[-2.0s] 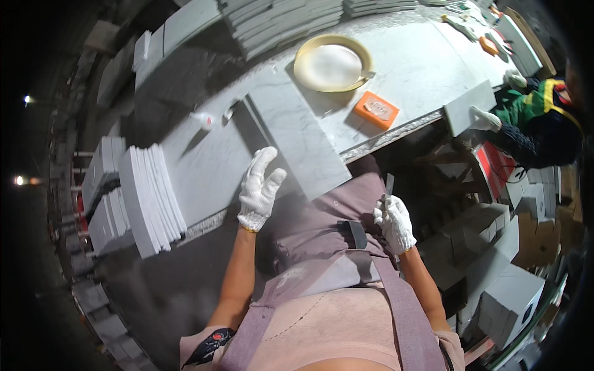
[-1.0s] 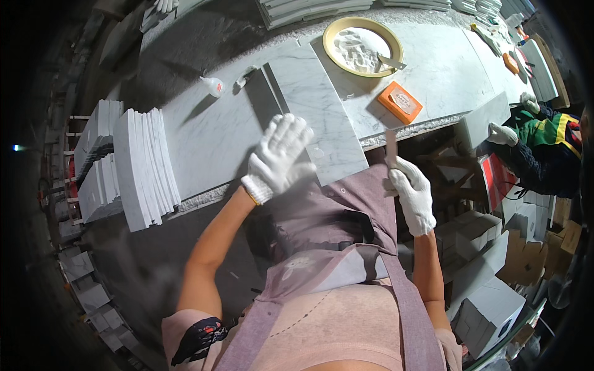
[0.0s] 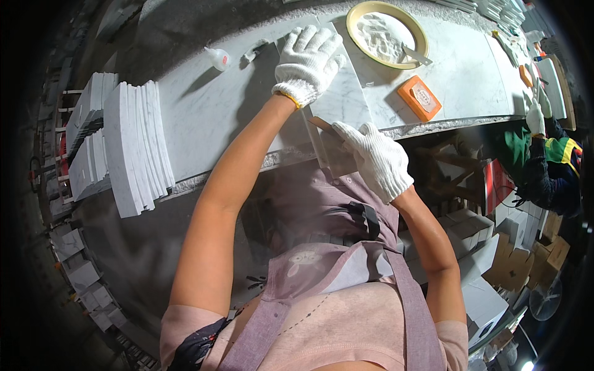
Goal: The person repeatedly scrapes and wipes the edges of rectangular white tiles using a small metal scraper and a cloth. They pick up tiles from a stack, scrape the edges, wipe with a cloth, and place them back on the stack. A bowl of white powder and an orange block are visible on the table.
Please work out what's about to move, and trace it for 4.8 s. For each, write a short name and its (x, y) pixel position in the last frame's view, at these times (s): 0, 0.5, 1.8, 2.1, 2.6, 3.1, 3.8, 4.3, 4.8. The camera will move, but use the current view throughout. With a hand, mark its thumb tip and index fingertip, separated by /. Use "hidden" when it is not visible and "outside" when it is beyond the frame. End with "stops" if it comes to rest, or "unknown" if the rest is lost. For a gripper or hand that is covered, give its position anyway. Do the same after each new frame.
small flat metal scraper: (325, 127) (322, 128) hidden hidden hidden (341, 138) (396, 210) (381, 178) (384, 176)
left hand: (339, 60)/(335, 37) (340, 58)/(335, 36) (334, 59)/(332, 41) (324, 58)/(323, 40) (323, 58)/(323, 40) (328, 58)/(326, 39) (329, 221)/(328, 197) (327, 186)/(327, 167) (345, 169)/(339, 145)
right hand: (351, 148)/(336, 123) (355, 149)/(335, 125) (363, 154)/(343, 135) (343, 166)/(330, 136) (345, 158)/(330, 139) (354, 155)/(341, 142) (393, 218)/(380, 215) (383, 191)/(375, 190) (378, 195)/(375, 195)

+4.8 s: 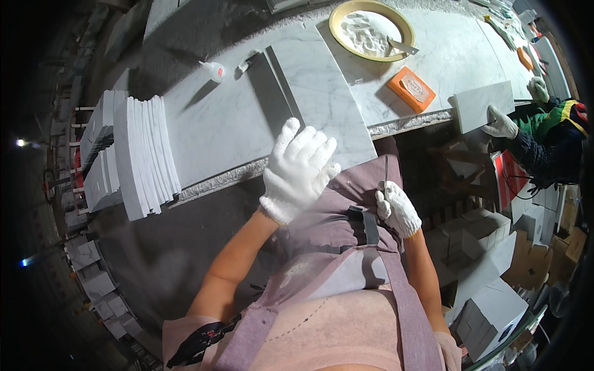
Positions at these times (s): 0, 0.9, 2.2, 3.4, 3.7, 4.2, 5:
small folded gray cloth: (247, 63) (249, 59) (336, 127) (334, 131) (340, 98) (351, 82) (336, 127)
left hand: (337, 166)/(329, 143) (260, 81)/(248, 67) (306, 142)/(318, 131) (308, 150)/(319, 138) (318, 116)/(331, 105) (338, 93)/(331, 93) (319, 151)/(330, 137)

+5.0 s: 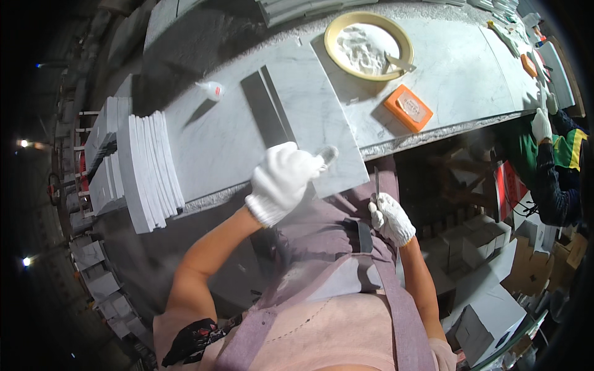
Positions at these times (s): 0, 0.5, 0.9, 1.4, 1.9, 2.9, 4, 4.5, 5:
small folded gray cloth: (328, 155) (326, 181) (278, 63) (285, 65) (321, 203) (242, 86) (234, 77) (300, 123) (320, 160)
left hand: (313, 175)/(323, 162) (313, 182)/(317, 181) (278, 69)/(273, 73) (279, 74)/(275, 79) (299, 199)/(309, 197) (341, 221)/(349, 204) (241, 88)/(230, 79) (287, 137)/(286, 120) (306, 168)/(313, 159)
right hand: (372, 207)/(371, 202) (375, 204)/(372, 202) (371, 206)/(370, 206) (373, 206)/(371, 212) (373, 207)/(371, 211) (374, 203)/(372, 200) (368, 206)/(367, 211) (371, 203)/(367, 211) (369, 212)/(372, 216)

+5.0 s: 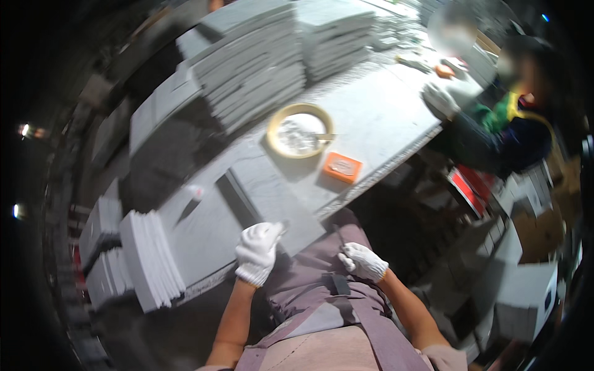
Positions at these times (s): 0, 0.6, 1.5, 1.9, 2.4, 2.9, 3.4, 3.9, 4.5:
small flat metal scraper: (341, 239) (344, 237) (344, 237) (344, 236) (345, 236) (347, 239) (361, 235) (325, 238) hidden
small folded gray cloth: (282, 226) (277, 222) (278, 221) (225, 183) (229, 194) (234, 205) stops
left hand: (277, 238)/(280, 229) (270, 236)/(269, 224) (268, 229)/(274, 224) (229, 200)/(227, 193) (254, 205)/(238, 190) (328, 264)/(326, 234) (254, 238)/(246, 231) (273, 246)/(271, 243) (271, 232)/(261, 240)
right hand: (343, 261)/(347, 265) (344, 257)/(344, 254) (348, 252)/(345, 252) (347, 252)/(344, 252) (348, 251)/(345, 251) (347, 256)/(347, 257) (358, 244)/(355, 245) (330, 243)/(323, 238) (322, 258)/(315, 251)

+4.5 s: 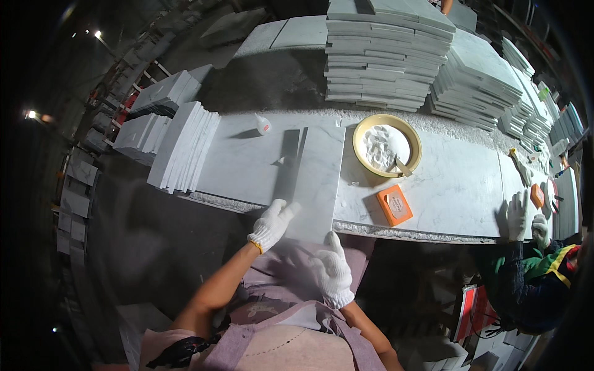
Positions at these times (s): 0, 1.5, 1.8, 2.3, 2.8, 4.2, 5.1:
rectangular white marble tile: (316, 184) (310, 193) (310, 191) (316, 197) (314, 193) (165, 141) (168, 142)
small flat metal scraper: hidden hidden hidden (293, 264) (366, 248) (350, 245) (347, 245)
left hand: (297, 206)/(285, 205) (284, 212)/(279, 208) (293, 179)/(293, 164) (296, 236)/(278, 238) (294, 223)/(287, 228) (147, 158)/(158, 159) (169, 149)/(159, 137)
right hand: (315, 261)/(315, 252) (307, 182)/(308, 175) (293, 231)/(294, 222) (300, 276)/(299, 268) (358, 259)/(353, 255) (346, 250)/(346, 251) (341, 255)/(339, 254)

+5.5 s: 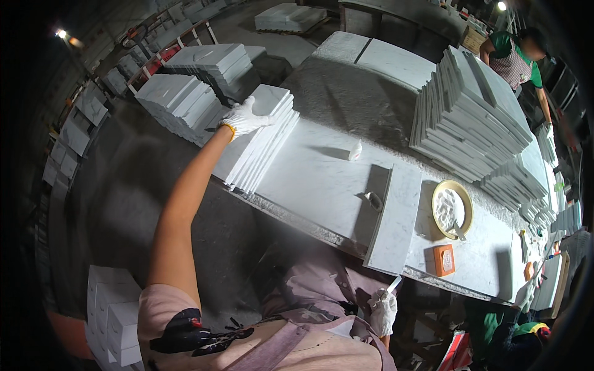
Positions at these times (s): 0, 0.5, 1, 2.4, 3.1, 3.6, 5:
left hand: (272, 121)/(248, 97) (269, 124)/(250, 94) (267, 122)/(250, 93) (331, 224)/(333, 216) (329, 219)/(330, 212) (393, 260)/(407, 240) (367, 301)/(374, 293)
right hand: (386, 294)/(382, 294) (375, 294)/(371, 293) (373, 293)/(370, 292) (392, 288)/(388, 290) (384, 303)/(383, 303) (385, 303)/(380, 303) (391, 298)/(386, 298)

